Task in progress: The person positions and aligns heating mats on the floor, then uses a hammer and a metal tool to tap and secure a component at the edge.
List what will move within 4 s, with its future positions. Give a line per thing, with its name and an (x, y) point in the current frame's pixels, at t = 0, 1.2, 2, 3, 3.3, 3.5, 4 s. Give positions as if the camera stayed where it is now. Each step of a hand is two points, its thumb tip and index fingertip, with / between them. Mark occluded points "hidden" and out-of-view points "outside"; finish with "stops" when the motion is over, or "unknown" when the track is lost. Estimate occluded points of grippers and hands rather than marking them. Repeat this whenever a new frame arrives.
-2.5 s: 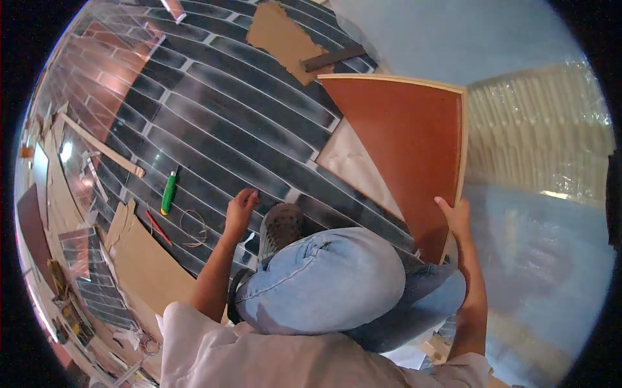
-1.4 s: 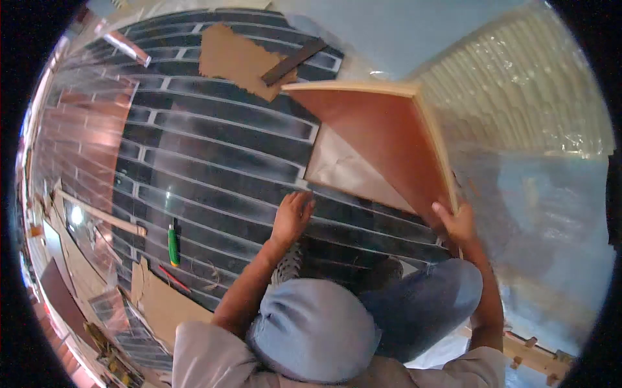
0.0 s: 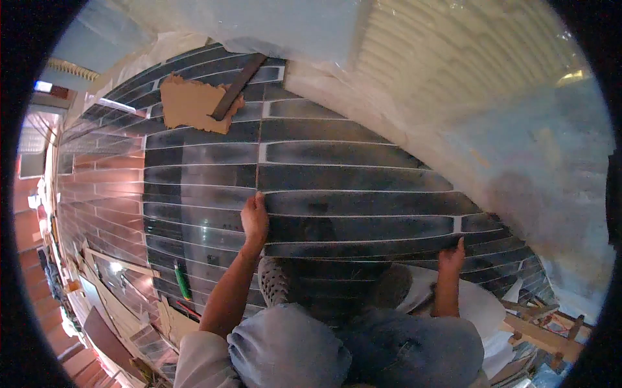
dark brick-patterned floor panel with red-brown back: (360, 184) (366, 155) (365, 155) (359, 159) (362, 156) (357, 157) (366, 156)
left hand: (258, 192)/(261, 200) (275, 151)/(277, 157) (288, 162)/(275, 159) (275, 177)/(272, 159) (274, 179)/(273, 158) (270, 183)/(268, 164) (273, 179)/(272, 157)
right hand: (462, 238)/(456, 234) (468, 213)/(462, 210) (465, 213)/(462, 211) (469, 207)/(463, 207) (471, 210)/(466, 209) (462, 209)/(456, 212) (464, 214)/(459, 214)

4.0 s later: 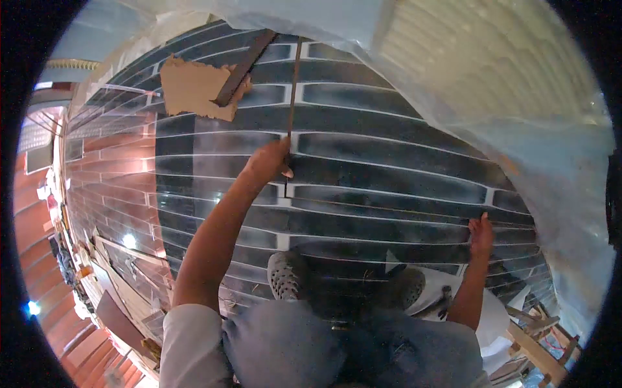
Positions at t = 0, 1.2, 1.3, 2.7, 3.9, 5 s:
left hand: (287, 169)/(286, 146) (287, 141)/(287, 151) (287, 141)/(287, 152) (292, 179)/(294, 145) (306, 154)/(286, 146) (293, 148)/(282, 154)

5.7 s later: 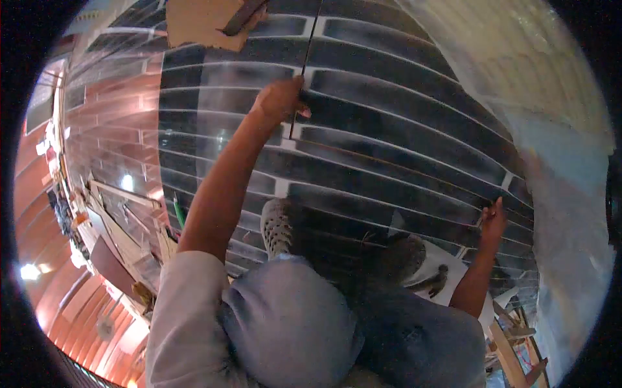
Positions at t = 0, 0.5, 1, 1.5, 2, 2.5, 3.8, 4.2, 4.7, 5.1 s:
dark brick-patterned floor panel with red-brown back: (406, 102) (408, 103) (455, 108) (455, 137) (446, 129) (455, 125) (419, 93) stops
torn cardboard piece: (209, 22) (209, 22) (209, 22) (209, 22) (209, 22) (209, 22) (209, 22) (209, 16) (221, 17) (233, 18)
flat metal pull bar: (244, 16) (244, 16) (244, 16) (244, 16) (244, 16) (244, 16) outside outside outside (339, 7)
claw hammer with wooden handle: (429, 283) (429, 283) (429, 283) (429, 283) (429, 283) (429, 283) (435, 302) (448, 321) (449, 308) (429, 275)
left hand: (308, 111)/(302, 90) (307, 109)/(299, 91) (294, 109)/(278, 94) (270, 101)/(260, 88) (277, 98)/(267, 90) (296, 106)/(281, 89) (266, 15)/(261, 2) (273, 17)/(268, 2) (286, 25)/(273, 13) (314, 45)/(308, 26)
right hand: (502, 200)/(496, 211) (503, 204)/(496, 209) (497, 205)/(490, 203) (497, 193)/(495, 199) (493, 184)/(502, 180) (506, 158)/(514, 156) (430, 294)/(437, 294) (439, 323)/(445, 318) (437, 316)/(441, 293) (415, 280)/(427, 263)

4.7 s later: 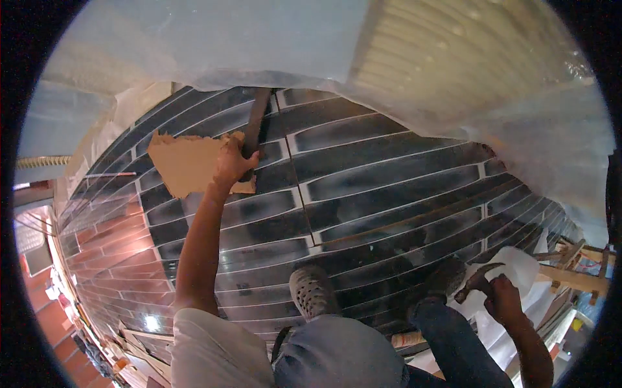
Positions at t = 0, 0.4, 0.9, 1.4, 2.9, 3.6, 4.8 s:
torn cardboard piece: (199, 165) (214, 166) (227, 165) (242, 165) (249, 167) (262, 174) (261, 171)
flat metal pull bar: (254, 131) (298, 127) (312, 134) (334, 144) (337, 139) (339, 150) (336, 142)
claw hammer with wooden handle: (488, 289) (461, 281) (413, 253) (396, 251) (404, 240) (395, 230) (401, 243)
left hand: (256, 153)/(239, 146) (288, 163)/(275, 148) (304, 165)/(286, 152) (331, 173)/(308, 156) (329, 172)/(310, 155) (334, 170)/(313, 152) (329, 173)/(311, 153)
right hand: (491, 299)/(483, 283) (458, 289)/(459, 272) (412, 267)/(415, 250) (392, 262)/(399, 255) (399, 252)/(403, 241) (394, 239)/(398, 225) (399, 254)/(402, 242)

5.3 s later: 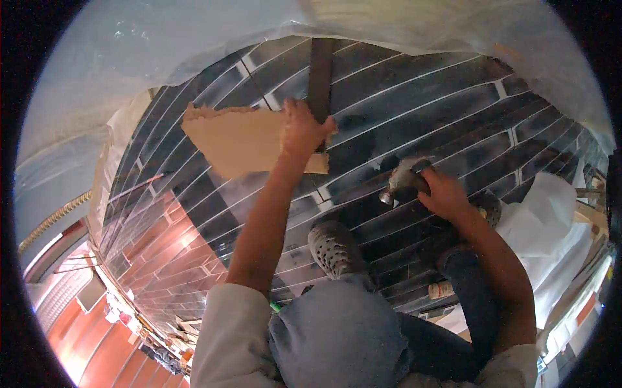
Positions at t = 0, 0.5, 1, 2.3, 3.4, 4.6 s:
flat metal pull bar: (320, 87) (321, 86) (321, 87) (304, 97) (297, 103) (295, 99)
claw hammer with wooden handle: (423, 185) (403, 179) (398, 182) (338, 125) (324, 117) (328, 133)
left hand: (331, 121)/(308, 110) (333, 119)/(306, 108) (328, 118)/(305, 110) (306, 50)/(293, 45) (298, 52)/(290, 50) (294, 58)/(288, 47)
right hand: (422, 195)/(425, 178) (406, 190)/(408, 172) (395, 194)/(400, 173) (329, 124)/(334, 114) (312, 106)/(318, 99) (308, 121)/(313, 110)

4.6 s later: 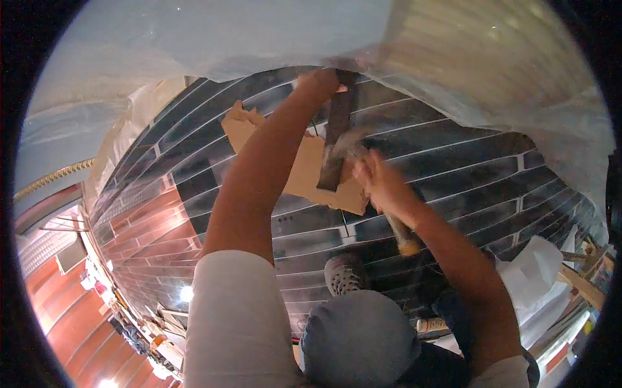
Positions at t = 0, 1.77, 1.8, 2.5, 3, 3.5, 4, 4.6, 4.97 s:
torn cardboard piece: (303, 167) (384, 178) (391, 179) (417, 186) (411, 186) stops
flat metal pull bar: (336, 128) (397, 140) (403, 138) (433, 152) (430, 152) (434, 151) (429, 157) (425, 157) (424, 158)
claw hammer with wooden handle: (372, 179) (479, 271) (478, 271) (466, 240) (449, 204) (446, 204) (465, 209) (467, 192) (467, 188)
left hand: (347, 88)/(341, 74) (396, 151)/(376, 138) (405, 153)/(384, 140) (436, 165)/(417, 149) (453, 128)/(433, 108) (455, 113)/(430, 112) (448, 117)/(423, 119) (446, 116)/(421, 119) (440, 112)/(415, 117)
right hand: (358, 165)/(362, 152) (470, 275)/(477, 258) (469, 278)/(477, 260) (456, 247)/(466, 225) (442, 208)/(447, 186) (439, 212)/(440, 185) (465, 189)/(468, 189) (467, 199)/(472, 194) (464, 200)/(467, 190)

